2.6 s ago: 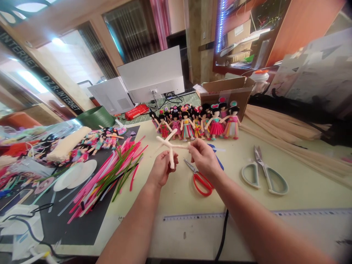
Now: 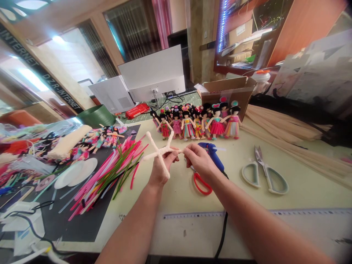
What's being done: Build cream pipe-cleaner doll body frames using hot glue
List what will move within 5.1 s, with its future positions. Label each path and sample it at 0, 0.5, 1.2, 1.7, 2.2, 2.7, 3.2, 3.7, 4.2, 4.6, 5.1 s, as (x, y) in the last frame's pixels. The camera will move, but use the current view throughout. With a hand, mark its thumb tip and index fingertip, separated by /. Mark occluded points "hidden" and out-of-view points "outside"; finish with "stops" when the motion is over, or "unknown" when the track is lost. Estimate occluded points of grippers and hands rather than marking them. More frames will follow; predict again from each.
cream pipe-cleaner doll frame: (163, 150) (164, 152) (161, 153) (160, 151) (162, 151) (173, 140) (164, 150) (162, 149) (156, 148) (157, 146) (155, 141)
blue hot glue gun: (213, 153) (213, 153) (213, 153) (213, 153) (213, 153) (213, 153) (213, 153) (213, 153) (213, 153) (212, 152) (207, 140)
left hand: (178, 151)/(177, 150) (180, 152)/(179, 150) (179, 152)/(178, 153) (177, 151)/(176, 153) (183, 154)/(182, 155) (157, 148)/(157, 152) (176, 149)/(177, 151) (178, 151)/(178, 150) (171, 147)/(171, 147) (172, 145)/(172, 144) (170, 141)/(171, 141)
right hand: (184, 149)/(187, 155) (184, 149)/(188, 154) (182, 152)/(185, 158) (180, 152)/(183, 156) (183, 151)/(186, 154) (193, 143)/(194, 147) (184, 155)/(180, 160) (183, 153)/(181, 157) (195, 179)/(200, 184) (207, 160)/(213, 160) (200, 147)/(198, 146)

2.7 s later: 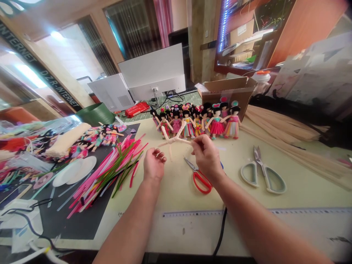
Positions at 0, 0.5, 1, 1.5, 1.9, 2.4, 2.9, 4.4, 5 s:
cream pipe-cleaner doll frame: (173, 139) (165, 149) (162, 148) (156, 147) (157, 145) (155, 140) (162, 142) stops
blue hot glue gun: (219, 161) (219, 161) (219, 161) (219, 161) (211, 151) (207, 139) (205, 145) stops
left hand: (157, 147)/(156, 151) (176, 148)/(177, 150) (178, 150)/(178, 149) (171, 145)/(171, 146) (172, 144)/(172, 143) (170, 140)/(171, 140) (175, 144)/(175, 144) stops
right hand: (193, 142)/(194, 146) (184, 154)/(180, 159) (183, 152)/(181, 156) (194, 178)/(200, 183) (206, 159)/(213, 159) (200, 146)/(198, 146) (196, 150)/(199, 155) stops

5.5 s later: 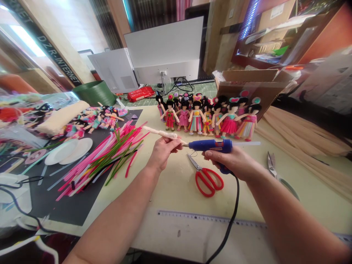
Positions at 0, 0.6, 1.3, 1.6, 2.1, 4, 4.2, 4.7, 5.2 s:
red-handled scissors: (205, 177) (205, 177) (205, 177) (205, 177) (205, 177) (205, 177) (202, 179) (206, 167) (189, 150)
left hand: (182, 140)/(181, 139) (182, 139)/(181, 139) (182, 139)/(181, 139) (182, 139)/(181, 139) (182, 139)/(181, 139) (181, 138)/(180, 138) (180, 137)/(179, 137) (176, 134)/(175, 136) (179, 136)/(177, 138)

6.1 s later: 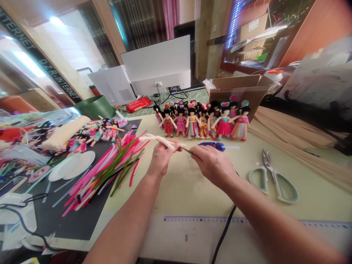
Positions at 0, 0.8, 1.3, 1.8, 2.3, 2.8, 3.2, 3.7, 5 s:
red-handled scissors: (189, 152) (199, 161) (201, 165) (204, 171) (206, 174) (207, 173) (205, 175) (208, 178) (215, 188)
left hand: (180, 143)/(178, 143) (183, 145)/(180, 143) (182, 146)/(181, 144) (183, 146)/(181, 144) (182, 146)/(181, 144) (181, 145)/(179, 143) (182, 147)/(181, 143) (183, 148)/(181, 144) (189, 150)/(186, 148)

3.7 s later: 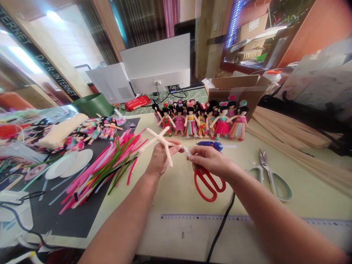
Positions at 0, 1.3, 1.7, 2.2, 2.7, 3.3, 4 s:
cream pipe-cleaner doll frame: (162, 139) (166, 141) (166, 142) (166, 142) (169, 143) (171, 146) (171, 145)
red-handled scissors: (205, 176) (211, 186) stops
left hand: (181, 147)/(179, 143) (186, 148)/(184, 147) (185, 150)/(183, 146) (187, 153)/(185, 149) (186, 158)/(185, 155) (185, 166)/(187, 164) (185, 166)/(186, 165)
right hand: (189, 156)/(190, 160) (190, 150)/(189, 154) (188, 152)/(188, 146) (188, 152)/(188, 154) (187, 160)/(186, 163) (186, 168)/(184, 172) (185, 169)/(184, 172)

